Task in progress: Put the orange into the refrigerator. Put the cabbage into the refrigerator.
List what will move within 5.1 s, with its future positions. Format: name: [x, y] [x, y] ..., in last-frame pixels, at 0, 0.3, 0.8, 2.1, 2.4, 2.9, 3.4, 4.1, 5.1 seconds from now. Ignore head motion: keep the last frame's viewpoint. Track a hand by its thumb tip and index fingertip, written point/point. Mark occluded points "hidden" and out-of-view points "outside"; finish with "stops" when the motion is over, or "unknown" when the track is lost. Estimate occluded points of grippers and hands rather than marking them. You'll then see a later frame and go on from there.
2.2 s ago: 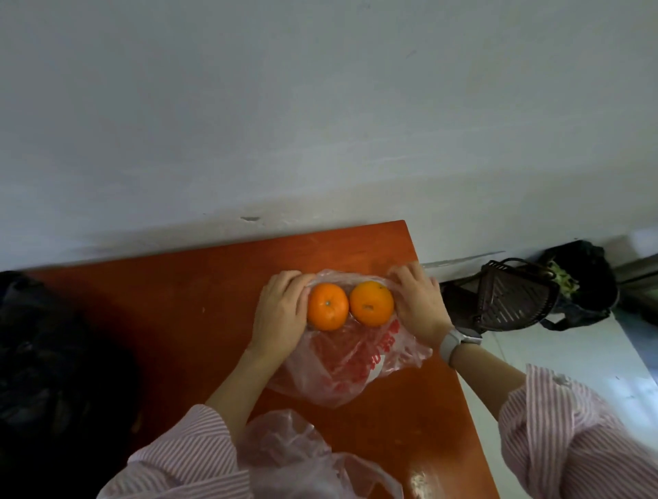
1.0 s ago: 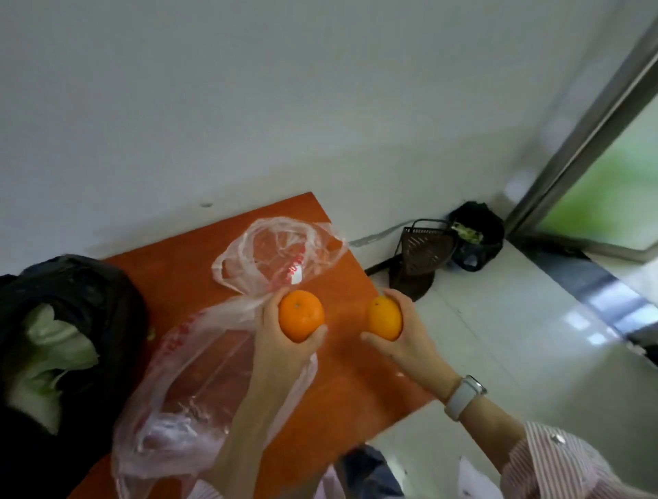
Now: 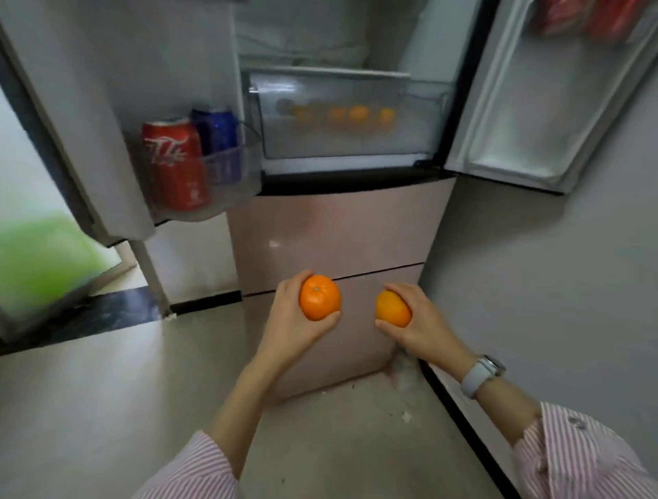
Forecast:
deep orange-colored orange: [320, 297] [358, 131] [370, 24] [358, 71] [358, 71] [358, 71] [358, 71] [358, 71] hidden
yellowish orange: [393, 309] [419, 152] [400, 32] [383, 66] [383, 66] [383, 66] [383, 66] [383, 66] hidden
clear refrigerator drawer: [350, 118] [350, 118] [350, 118] [350, 118] [350, 118] [351, 112] [336, 99] [344, 104] hidden
left hand: [341, 314]/[315, 268] [370, 153]/[353, 107] [374, 50]/[368, 20] [345, 86]/[345, 77] [359, 45]/[353, 38] [346, 106]/[341, 72] [326, 107]/[320, 72] [328, 255]/[314, 246] unknown
right hand: [373, 322]/[382, 283] [399, 167]/[407, 133] [387, 58]/[397, 31] [365, 87]/[359, 83] [386, 63]/[380, 59] [376, 107]/[383, 75] [359, 112]/[355, 82] [361, 241]/[351, 234] outside

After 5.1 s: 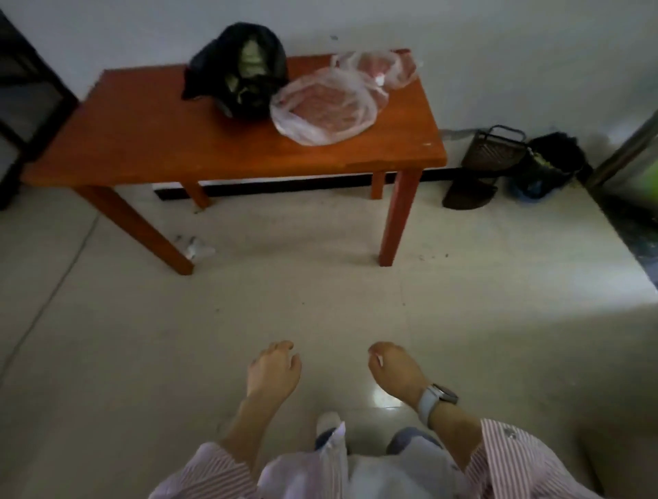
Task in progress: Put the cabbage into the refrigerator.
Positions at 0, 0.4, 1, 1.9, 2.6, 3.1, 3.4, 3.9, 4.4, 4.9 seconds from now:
green cabbage: [250, 62] [250, 62] [250, 62] [250, 62] [250, 62] [250, 62] [249, 43] [282, 53] [302, 68] [311, 79]
black plastic bag: [234, 72] [234, 72] [227, 54] [248, 80] [253, 104] [251, 110] [247, 106] [242, 79] [248, 81] [248, 81]
left hand: [292, 352]/[289, 341] [255, 247]/[255, 243] [221, 49]/[222, 46] [247, 25]/[251, 24] [241, 45]/[246, 45] [247, 94]/[239, 83] [243, 85]/[239, 84] [248, 42]/[251, 48] [290, 32]/[293, 33] [321, 44]/[327, 48]
right hand: [368, 351]/[368, 356] [305, 235]/[304, 238] [248, 51]/[248, 52] [294, 33]/[291, 31] [303, 69]/[298, 64] [273, 109]/[275, 103] [244, 33]/[244, 25] [297, 35]/[299, 52] [328, 44]/[333, 45] [341, 62]/[341, 67]

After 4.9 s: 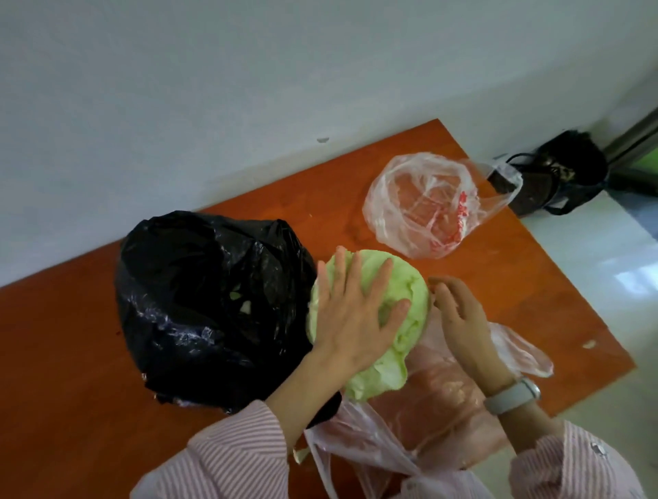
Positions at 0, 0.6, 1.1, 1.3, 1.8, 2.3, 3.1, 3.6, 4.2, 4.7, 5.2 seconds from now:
green cabbage: [372, 319] [441, 325] [420, 437] outside hidden hidden hidden hidden hidden hidden hidden
left hand: [410, 298]/[390, 255] [445, 303]/[406, 269] [383, 436]/[359, 361] outside outside unknown
right hand: [433, 282]/[422, 277] [484, 298]/[478, 278] [532, 485]/[512, 394] outside unknown

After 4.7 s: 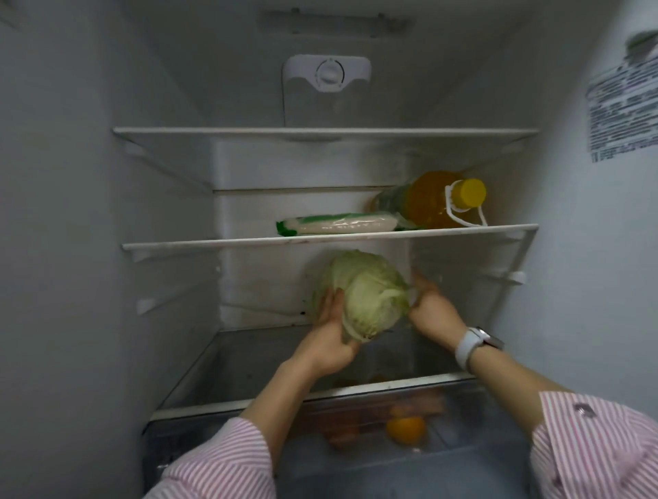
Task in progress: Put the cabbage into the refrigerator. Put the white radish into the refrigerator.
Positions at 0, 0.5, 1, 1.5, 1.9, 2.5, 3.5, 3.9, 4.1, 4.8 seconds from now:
green cabbage: [362, 294] [379, 307] [387, 324] stops
left hand: [368, 333]/[339, 283] [362, 354]/[343, 302] outside unknown
right hand: [399, 300]/[407, 266] [412, 355]/[404, 311] outside unknown

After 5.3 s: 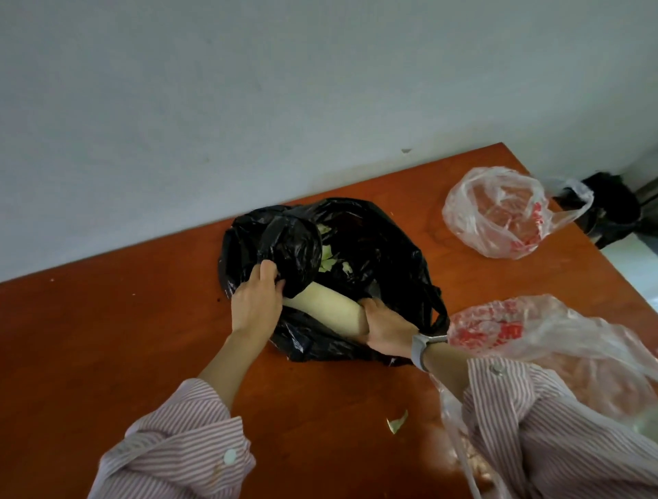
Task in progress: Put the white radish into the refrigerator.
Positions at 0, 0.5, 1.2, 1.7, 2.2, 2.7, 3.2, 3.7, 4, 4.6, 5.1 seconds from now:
white radish: [329, 309] [339, 248] [605, 105] outside hidden hidden hidden hidden hidden hidden hidden
black plastic bag: [329, 276] [350, 298] [419, 315] [419, 315] hidden hidden hidden hidden hidden hidden hidden
left hand: [280, 283]/[273, 277] [254, 288]/[261, 278] [487, 245]/[453, 104] unknown
right hand: [353, 332]/[355, 297] [343, 231]/[356, 190] unknown

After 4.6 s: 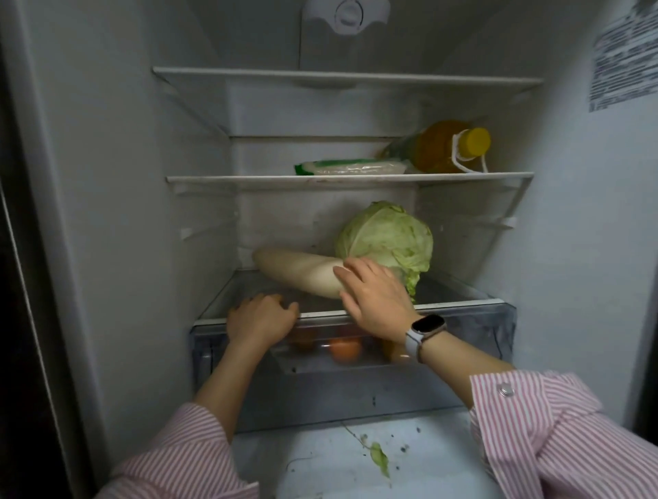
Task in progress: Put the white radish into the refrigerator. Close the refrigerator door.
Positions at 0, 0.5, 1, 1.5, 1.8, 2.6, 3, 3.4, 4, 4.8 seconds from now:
white radish: [306, 272] [324, 279] [324, 279] [324, 279] [324, 279] [324, 279] [324, 279] [324, 279] [324, 279] hidden
left refrigerator door: [5, 369] [5, 369] [5, 369] [5, 369] [5, 369] [5, 369] [5, 369] [5, 369] [5, 369] [201, 362]
left hand: [293, 302]/[283, 306] [352, 346]/[341, 326] outside unknown
right hand: [344, 294]/[341, 275] [460, 359]/[440, 329] unknown

